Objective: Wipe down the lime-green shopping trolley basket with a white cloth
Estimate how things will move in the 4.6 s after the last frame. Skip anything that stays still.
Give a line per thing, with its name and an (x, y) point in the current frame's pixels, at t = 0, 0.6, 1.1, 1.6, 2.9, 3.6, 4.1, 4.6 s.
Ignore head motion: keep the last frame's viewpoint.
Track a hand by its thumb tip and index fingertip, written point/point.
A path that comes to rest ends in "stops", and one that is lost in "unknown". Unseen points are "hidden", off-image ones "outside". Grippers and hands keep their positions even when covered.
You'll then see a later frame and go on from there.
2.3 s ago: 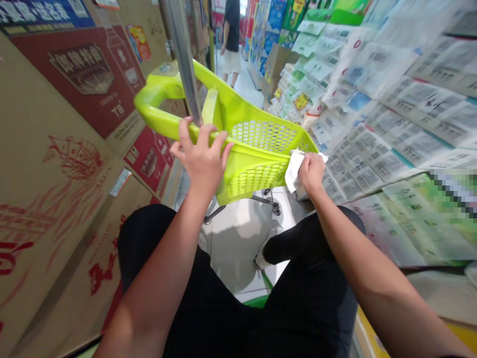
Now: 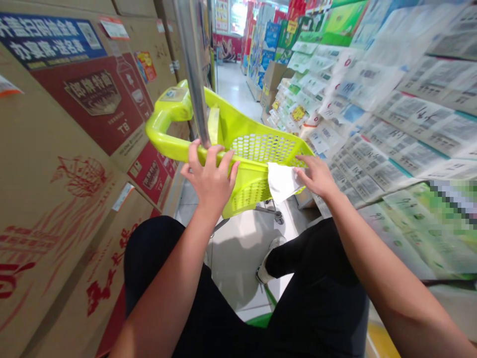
lime-green shopping trolley: (243, 149) (239, 148) (235, 149) (236, 145) (244, 151) (252, 148) (253, 149) (246, 150)
white cloth: (285, 181) (287, 182) (287, 185) (280, 182) (285, 183) (261, 180) (267, 183) (271, 180)
left hand: (235, 165)/(234, 152) (269, 175)/(271, 169) (258, 162)/(265, 154) (256, 171)/(259, 168) (214, 153)/(199, 145) (231, 157)/(218, 146) stops
right hand: (295, 171)/(295, 160) (312, 173)/(312, 168) (309, 198)/(314, 201) (298, 184)/(298, 180) (276, 166)/(280, 173) (258, 166)/(262, 167) (254, 174)/(268, 171) (260, 172)/(272, 170)

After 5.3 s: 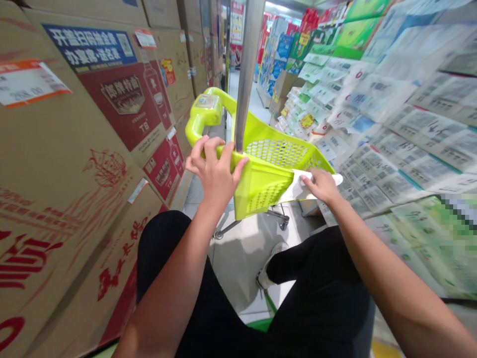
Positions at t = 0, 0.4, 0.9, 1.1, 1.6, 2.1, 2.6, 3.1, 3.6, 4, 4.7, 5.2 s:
white cloth: (304, 187) (270, 182) (276, 184) (266, 181) (275, 184) (294, 188) (268, 183) (293, 188) (292, 187) (267, 178) (277, 185) (290, 186)
left hand: (245, 159)/(235, 148) (253, 162)/(237, 150) (252, 160)/(237, 149) (248, 160)/(234, 149) (247, 162)/(234, 152) (238, 159)/(225, 149) (242, 158)/(228, 149) (247, 159)/(236, 150) (228, 152)/(217, 148) (247, 157)/(239, 148) (256, 166)/(241, 150) (237, 161)/(223, 142)
right hand: (298, 177)/(302, 178) (278, 163)/(277, 172) (282, 161)/(286, 175) (269, 161)/(270, 173) (278, 162)/(274, 165) (292, 169)/(295, 181) (273, 162)/(274, 175) (293, 167)/(294, 178) (295, 169)/(297, 181) (271, 156)/(270, 171) (282, 162)/(281, 172) (294, 168)/(297, 177)

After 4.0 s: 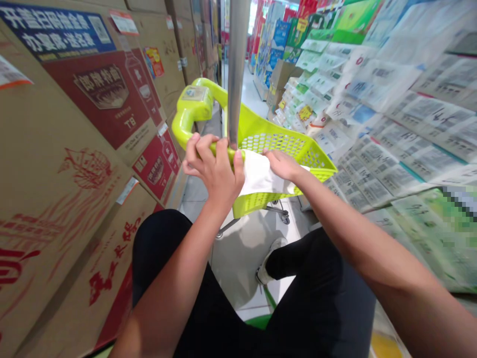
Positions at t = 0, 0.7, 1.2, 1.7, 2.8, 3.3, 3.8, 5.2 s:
lime-green shopping trolley: (255, 146) (257, 150) (248, 149) (261, 147) (272, 150) (285, 152) (290, 156) (287, 157)
white cloth: (262, 174) (273, 181) (286, 182) (284, 184) (233, 174) (240, 184) (264, 204) (273, 211)
left hand: (237, 152)/(229, 143) (247, 162)/(231, 145) (226, 158)/(211, 137) (220, 136)/(191, 110) (229, 157)/(231, 148) (225, 157)/(228, 152) (242, 163)/(237, 155) (247, 180)/(254, 158)
right hand: (265, 151)/(266, 166) (278, 156)/(277, 167) (290, 163)/(294, 172) (297, 175)/(292, 165) (237, 198)/(236, 187) (274, 175)/(260, 174) (249, 197)/(248, 188) (240, 199)/(248, 199)

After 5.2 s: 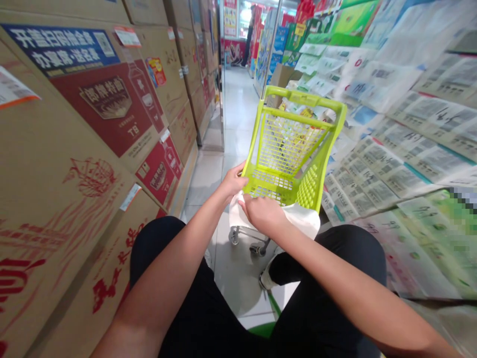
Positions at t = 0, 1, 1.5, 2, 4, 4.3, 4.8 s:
lime-green shopping trolley: (288, 161) (283, 162) (282, 162) (279, 160) (257, 160) (261, 153) (262, 152)
white cloth: (274, 216) (272, 222) (275, 223) (266, 222) (286, 178) (282, 175) (293, 165)
left hand: (248, 185)/(255, 163) (240, 183)/(246, 161) (242, 184)/(248, 162) (233, 177)/(242, 159) (242, 222)/(226, 219) (235, 196)/(229, 196) (236, 193)/(228, 191)
right hand: (241, 204)/(249, 204) (244, 213)/(253, 212) (253, 218)/(261, 217) (247, 222)/(252, 207) (275, 176)/(279, 182) (254, 173)/(255, 178) (268, 166)/(273, 170)

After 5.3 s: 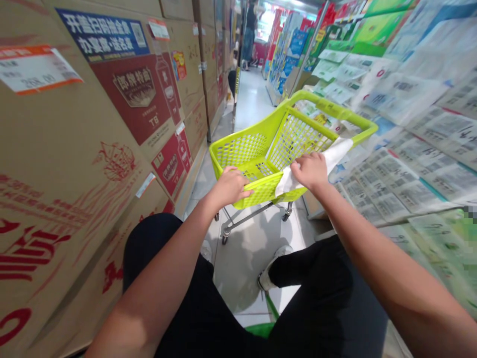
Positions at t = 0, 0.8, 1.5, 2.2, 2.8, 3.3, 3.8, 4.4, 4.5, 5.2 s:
lime-green shopping trolley: (279, 152) (286, 157) (294, 160) (289, 160) (288, 157) (294, 156) (305, 155) (306, 158) (304, 157) (299, 155)
white cloth: (313, 167) (341, 166) (366, 171) (363, 171) (360, 167) (297, 176) (296, 177) (298, 177) (293, 178) (298, 177)
left hand: (251, 192)/(243, 193) (244, 181)/(245, 171) (249, 183)/(240, 178) (239, 182)/(235, 176) (242, 181)/(236, 176) (247, 182)/(240, 177) (257, 184)/(249, 179) (256, 184)/(249, 180) (253, 183)/(246, 179) (252, 183)/(245, 178)
right hand: (290, 164)/(292, 171) (306, 164)/(312, 162) (331, 169)/(339, 161) (330, 167)/(339, 158) (340, 161)/(343, 154) (289, 179)/(290, 165) (266, 186)/(273, 168) (270, 185)/(277, 168) (271, 187)/(277, 167) (290, 180)/(298, 161)

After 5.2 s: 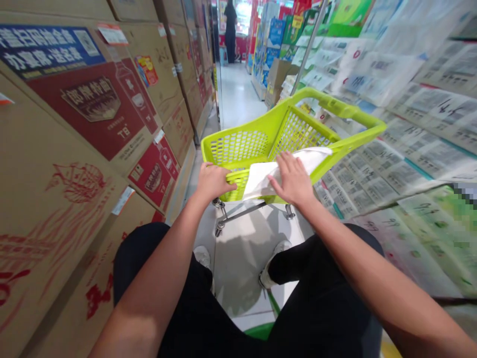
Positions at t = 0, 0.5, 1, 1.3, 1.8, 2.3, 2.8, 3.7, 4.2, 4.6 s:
lime-green shopping trolley: (280, 149) (279, 147) (278, 148) (274, 150) (279, 149) (283, 150) (287, 153) (296, 161) stops
white cloth: (280, 173) (265, 173) (276, 176) (304, 166) (286, 173) (264, 182) (270, 180) (262, 191) (326, 183) (269, 190)
right hand: (272, 177)/(278, 156) (239, 186)/(249, 164) (250, 180)/(262, 160) (290, 162)/(294, 152) (267, 158)/(283, 166) (247, 167)/(259, 173) (243, 169)/(258, 175) (232, 174)/(243, 181) (301, 177)/(307, 176) (246, 183)/(252, 181)

